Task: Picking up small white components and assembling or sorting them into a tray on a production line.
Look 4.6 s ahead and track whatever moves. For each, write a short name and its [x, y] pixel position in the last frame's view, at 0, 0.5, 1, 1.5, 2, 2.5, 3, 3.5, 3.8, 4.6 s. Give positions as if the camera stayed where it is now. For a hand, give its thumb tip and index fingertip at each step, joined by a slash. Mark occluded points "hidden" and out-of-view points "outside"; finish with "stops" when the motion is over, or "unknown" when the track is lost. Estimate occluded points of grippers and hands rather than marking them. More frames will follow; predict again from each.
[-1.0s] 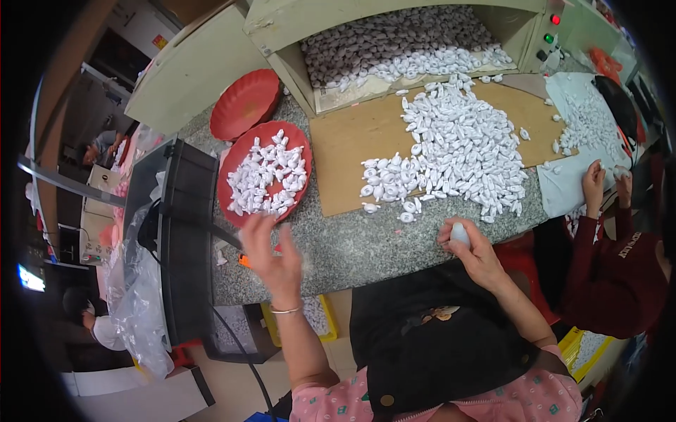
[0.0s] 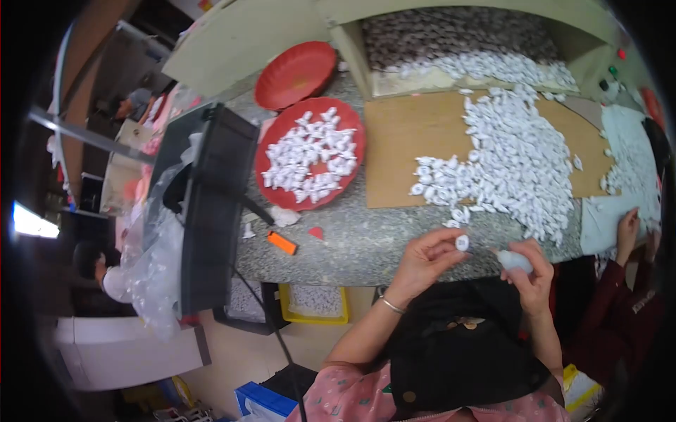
small translucent glue bottle: [514, 261] [523, 269] [518, 268] [516, 268] [518, 269] [518, 268] [517, 268] [516, 268] [523, 259] [491, 222]
round white plastic component: [463, 243] [470, 244] [473, 247] [475, 247] [476, 247] [475, 245] [474, 245] [472, 245] [458, 239] [439, 240]
left hand: [460, 258]/[463, 233] [465, 256]/[466, 235] [467, 260]/[468, 238] [467, 259]/[469, 238] [468, 259]/[470, 238] [466, 256]/[470, 237] [466, 256]/[469, 237] [466, 257]/[468, 237] [454, 251]/[454, 232] [437, 252]/[434, 233]
right hand: [510, 271]/[509, 245] [515, 279]/[528, 260] [509, 277]/[522, 259] [508, 277]/[519, 259] [510, 277]/[521, 259] [511, 275]/[521, 259] [510, 274]/[520, 258] [510, 274]/[519, 260] [512, 269]/[526, 259] [497, 222]/[493, 212]

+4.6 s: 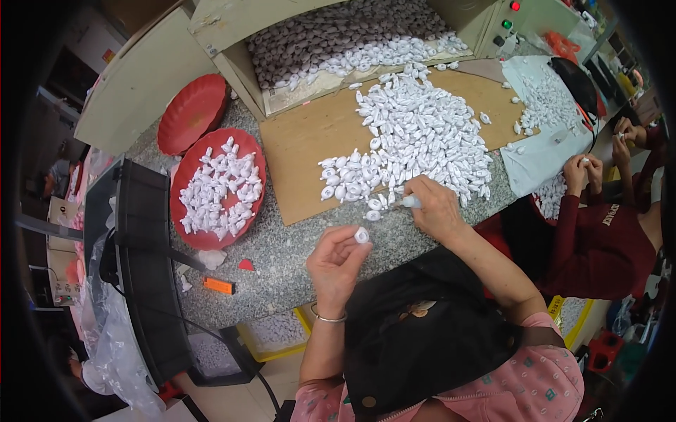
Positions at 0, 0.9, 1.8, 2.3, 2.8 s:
small translucent glue bottle: [412, 202] [432, 239] [436, 266] stops
round white plastic component: [362, 235] [389, 233] [395, 254] stops
elongated white plastic component: hidden [402, 232] [406, 256] stops
left hand: [366, 247]/[356, 230] [390, 244]/[385, 228] [395, 261]/[395, 249] stops
right hand: [418, 199]/[410, 192] [410, 236]/[414, 229] [412, 261]/[414, 253] stops

